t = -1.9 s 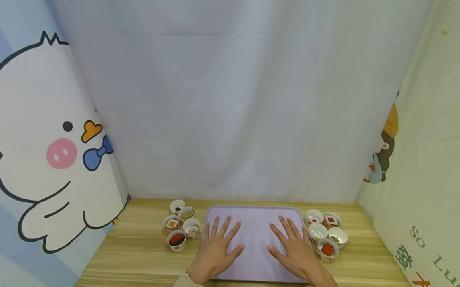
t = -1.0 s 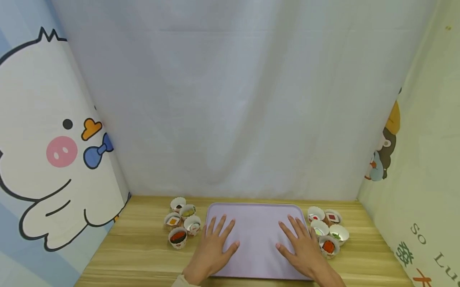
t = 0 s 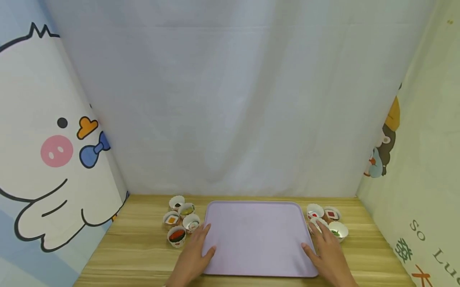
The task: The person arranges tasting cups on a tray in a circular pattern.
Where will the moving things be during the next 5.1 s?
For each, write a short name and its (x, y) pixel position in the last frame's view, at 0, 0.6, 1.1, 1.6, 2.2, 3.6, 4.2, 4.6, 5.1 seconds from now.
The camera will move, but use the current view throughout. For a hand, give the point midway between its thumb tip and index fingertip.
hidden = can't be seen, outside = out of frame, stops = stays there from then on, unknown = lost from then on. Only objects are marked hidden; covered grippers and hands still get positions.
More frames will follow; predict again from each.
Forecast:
small cup with red roe sushi: (329, 244) (329, 244) (329, 244) (328, 244) (327, 243) (327, 244) (315, 231) (303, 223) (284, 213)
left hand: (211, 230) (203, 235) (200, 238) (199, 240) stops
right hand: (299, 228) (314, 232) (319, 235) (321, 237) (320, 238) (316, 238) (304, 224) (293, 216) (275, 207)

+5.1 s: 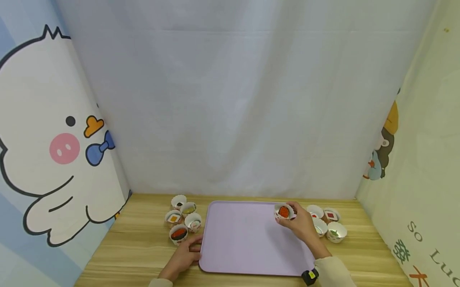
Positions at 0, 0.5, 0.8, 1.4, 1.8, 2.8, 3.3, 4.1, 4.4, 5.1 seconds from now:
small cup with red roe sushi: (284, 213) (270, 207) (265, 206) (258, 207) stops
right hand: (276, 207) (262, 202) (258, 202) (252, 203) (250, 201) (264, 201) (283, 200) (316, 207) (327, 209) (332, 221)

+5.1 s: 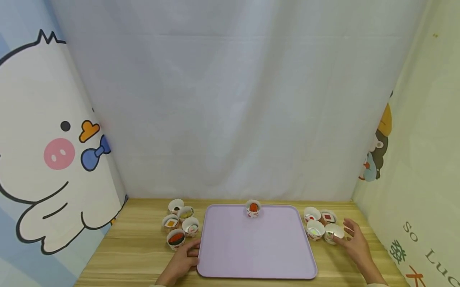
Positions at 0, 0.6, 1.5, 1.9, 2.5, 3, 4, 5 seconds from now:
white cup with green food: (333, 234) (334, 234) (334, 235) (338, 236) (340, 232) (326, 222) (292, 214) (273, 215)
right hand: (329, 223) (326, 226) (323, 227) (327, 227) (328, 223) (314, 216) (283, 209) (266, 210)

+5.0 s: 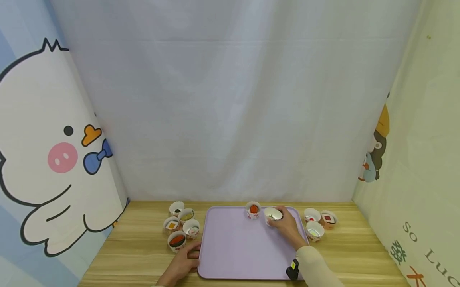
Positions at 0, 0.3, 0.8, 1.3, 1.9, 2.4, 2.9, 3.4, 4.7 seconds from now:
right hand: (267, 212) (264, 212) (263, 211) (263, 209) (265, 205) (273, 202) (285, 203) (303, 202) (313, 218)

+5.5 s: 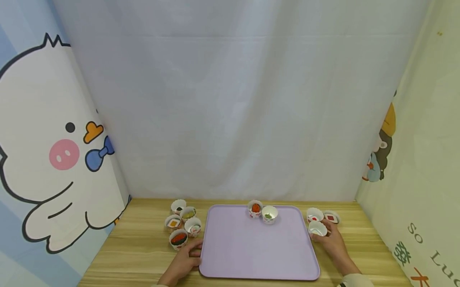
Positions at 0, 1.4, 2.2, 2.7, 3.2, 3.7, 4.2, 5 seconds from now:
white cup with pale food: (318, 230) (325, 235) (326, 231) (312, 224) (297, 222) (287, 224) (283, 225) (283, 225)
right hand: (308, 223) (314, 228) (315, 224) (301, 218) (287, 217) (280, 219) (276, 220) (276, 219)

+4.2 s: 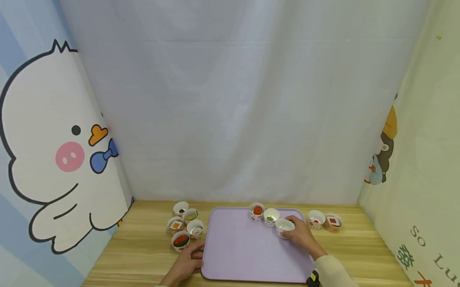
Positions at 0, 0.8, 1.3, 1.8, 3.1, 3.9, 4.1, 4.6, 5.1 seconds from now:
right hand: (277, 222) (278, 222) (280, 219) (286, 216) (320, 200) (334, 201) (335, 203) (331, 212) (325, 214)

